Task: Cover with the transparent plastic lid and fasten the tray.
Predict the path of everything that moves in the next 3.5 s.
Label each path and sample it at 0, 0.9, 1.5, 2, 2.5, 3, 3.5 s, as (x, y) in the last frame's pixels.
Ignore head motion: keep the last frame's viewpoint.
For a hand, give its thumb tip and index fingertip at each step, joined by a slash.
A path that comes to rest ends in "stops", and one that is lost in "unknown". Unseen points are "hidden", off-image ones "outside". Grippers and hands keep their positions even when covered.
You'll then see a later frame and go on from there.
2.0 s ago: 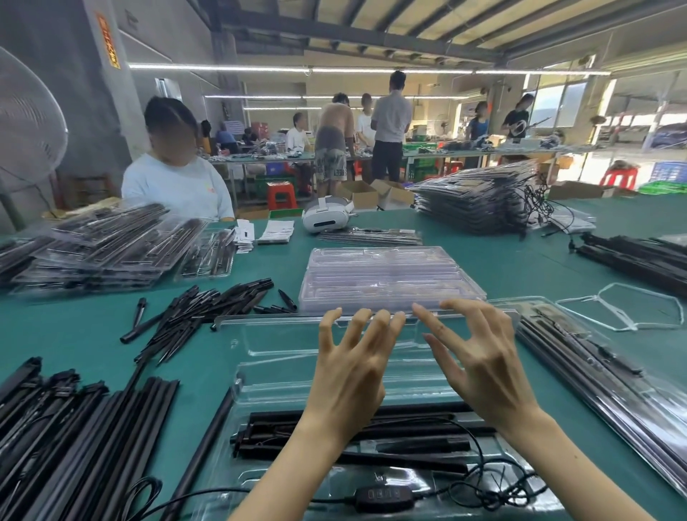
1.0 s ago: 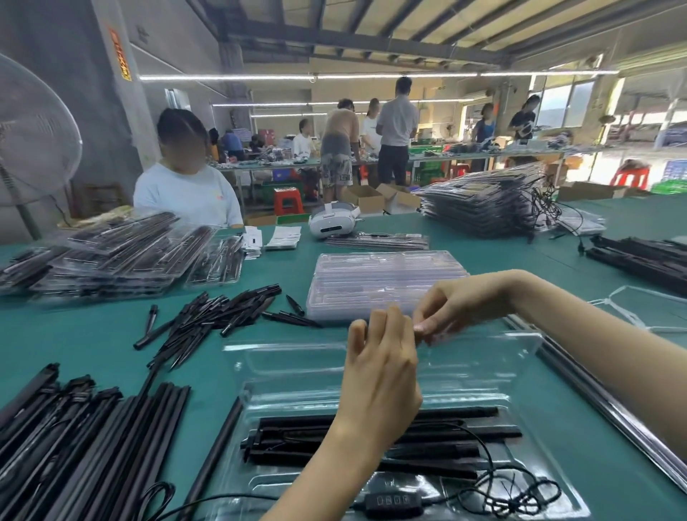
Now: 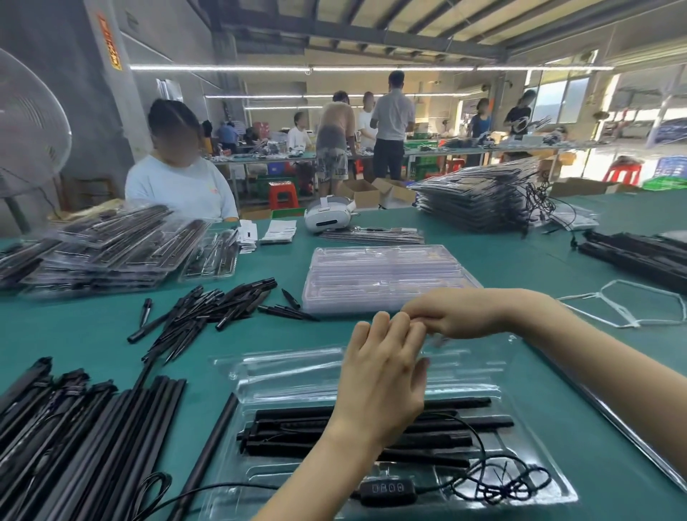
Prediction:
clear plastic clamshell tray with black parts: (386, 421) (387, 414) (389, 415) (409, 416) (404, 403) (410, 427) (411, 421)
empty clear plastic clamshell tray: hidden hidden hidden (391, 331) (394, 341) (395, 361) (395, 361)
long black strip: (374, 408) (374, 408) (374, 408) (392, 399) (408, 390) hidden hidden
folded black bracket: (371, 435) (371, 435) (371, 435) (409, 421) (399, 411) (402, 417) (402, 405)
black cable with inline controller: (442, 487) (442, 487) (442, 487) (464, 461) (449, 456) (452, 455) (456, 458)
left hand: (420, 365)/(415, 349) (394, 343)/(398, 326) (389, 335)/(406, 324) (415, 393)/(431, 402) (374, 349)/(398, 315) (409, 387)/(373, 391) (389, 385)/(374, 365)
right hand: (408, 321)/(414, 335) (422, 332)/(408, 332) (410, 323)/(420, 335) (435, 275)/(439, 290) (415, 275)/(408, 270) (461, 348)/(457, 360) (460, 398)/(453, 375)

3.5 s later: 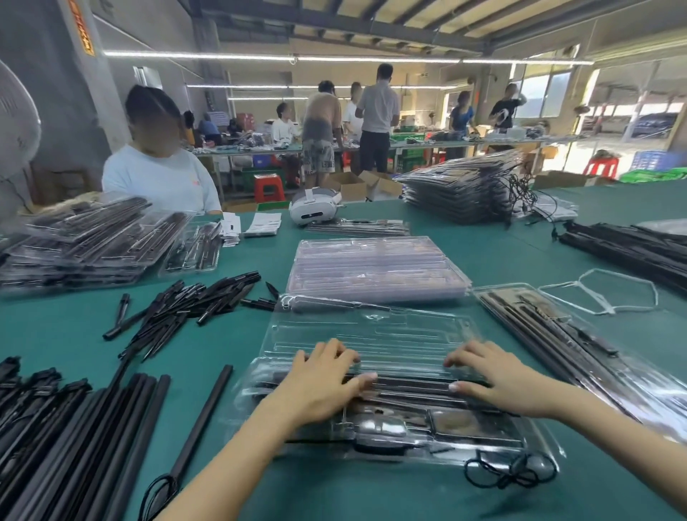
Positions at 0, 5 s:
empty clear plastic clamshell tray: (376, 349) (382, 382)
right hand: (444, 386)/(437, 364) (485, 401)/(472, 371)

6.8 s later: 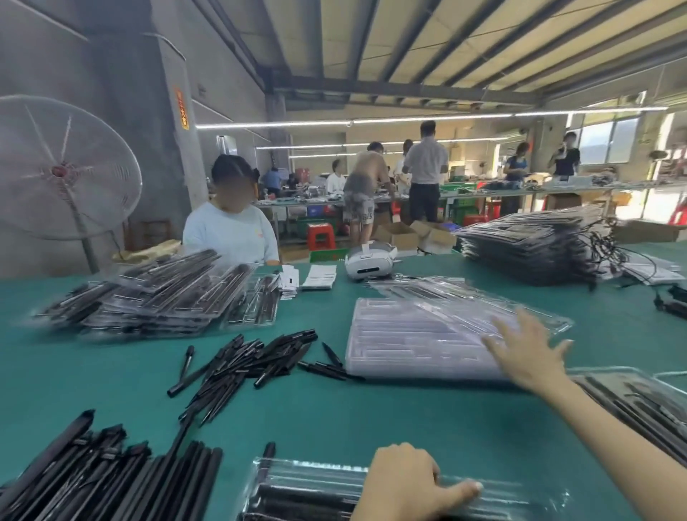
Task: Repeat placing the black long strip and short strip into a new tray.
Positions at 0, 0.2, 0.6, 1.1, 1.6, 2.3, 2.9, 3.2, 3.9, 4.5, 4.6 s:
clear plastic clamshell tray with black parts: (397, 500) (396, 513) outside outside outside outside stops
empty clear plastic clamshell tray: (467, 309) (465, 314) (433, 333) (439, 345) stops
long black strip: hidden hidden hidden hidden hidden (418, 509) (402, 506) (405, 494) (403, 501) (415, 507) (415, 507)
folded black bracket: (370, 508) outside outside outside outside outside outside outside outside outside outside
left hand: (483, 487)/(418, 492) (481, 486)/(418, 493) (482, 486)/(424, 494) outside/(379, 458) outside outside/(208, 515) outside outside outside (360, 498)/(382, 459) (366, 504)/(387, 483)
right hand: (485, 337)/(491, 315) (485, 370)/(469, 349) (546, 388)/(505, 369) outside/(520, 502) outside/(482, 474) (507, 483)/(480, 446) (476, 512)/(463, 507) (474, 494)/(459, 483) (496, 513)/(447, 502) outside outside

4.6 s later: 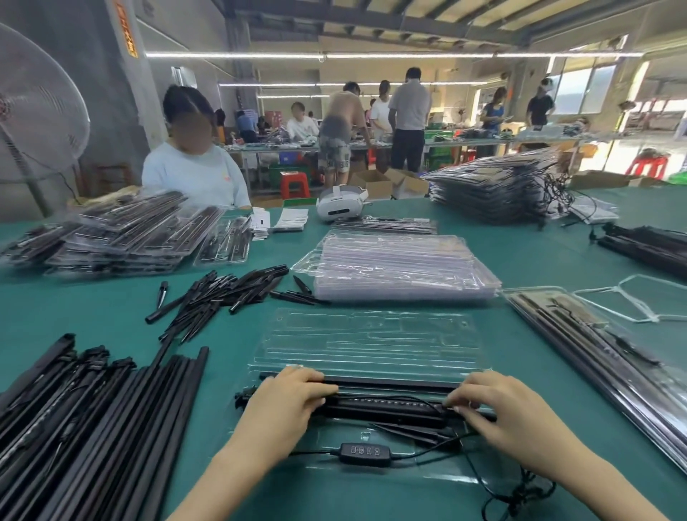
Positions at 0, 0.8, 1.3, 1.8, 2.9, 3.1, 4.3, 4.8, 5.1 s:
short black strip: (413, 434) (413, 434) (413, 434) (413, 434) (420, 419) (407, 418) (413, 420) (415, 417) (428, 419)
left hand: (327, 385)/(345, 371) (335, 394)/(349, 390) (330, 411)/(335, 408) (332, 423)/(343, 416) (337, 432)/(345, 427) (336, 427)/(351, 407) (340, 428)/(361, 396) stops
right hand: (450, 408)/(439, 408) (440, 418)/(433, 404) (420, 428)/(434, 431) (432, 408)/(436, 429) (434, 421)/(421, 410) (428, 435)/(422, 425) (439, 427)/(436, 412) (438, 418)/(442, 417) (463, 386)/(463, 393)

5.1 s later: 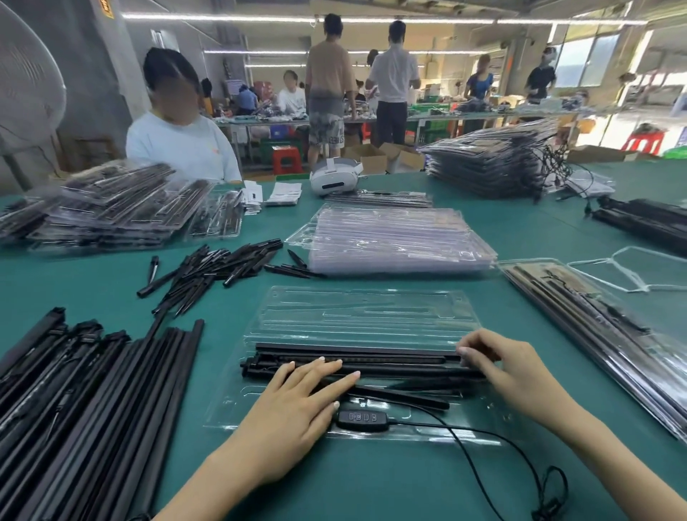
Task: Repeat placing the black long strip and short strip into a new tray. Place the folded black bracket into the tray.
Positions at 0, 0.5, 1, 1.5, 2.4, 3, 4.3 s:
short black strip: (424, 385) (427, 395) (432, 389) (432, 383) (430, 385) (417, 388) (404, 384)
left hand: (336, 397)/(360, 364) (333, 391)/(373, 373) (336, 386)/(371, 377) (335, 392)/(369, 380) (332, 395)/(369, 381) (332, 394)/(369, 378) (365, 402)/(368, 400)
right hand: (459, 353)/(458, 359) (436, 400)/(442, 394) (441, 394)/(448, 392) (444, 390)/(452, 388) (445, 391)/(447, 384) (448, 386)/(441, 379) (429, 405)/(430, 400)

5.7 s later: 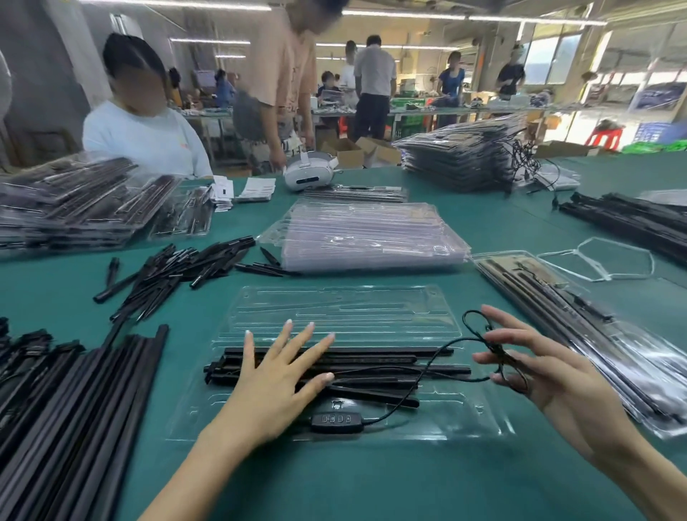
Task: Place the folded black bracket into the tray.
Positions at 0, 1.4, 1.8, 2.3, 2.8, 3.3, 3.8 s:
black cable with inline controller: (413, 392) (410, 401) (409, 386) (396, 391) (397, 398) (406, 393) (417, 399)
left hand: (329, 372)/(335, 330) (329, 377)/(336, 337) (327, 377)/(337, 334) (331, 377)/(345, 342) (339, 374)/(373, 351) (374, 405)/(404, 380) (368, 418)/(401, 396)
right hand: (514, 363)/(485, 345) (488, 350)/(461, 345) (486, 368)/(474, 352) (460, 378)/(468, 392) (455, 401)/(455, 399) (486, 358)/(475, 355) (464, 376)/(465, 382)

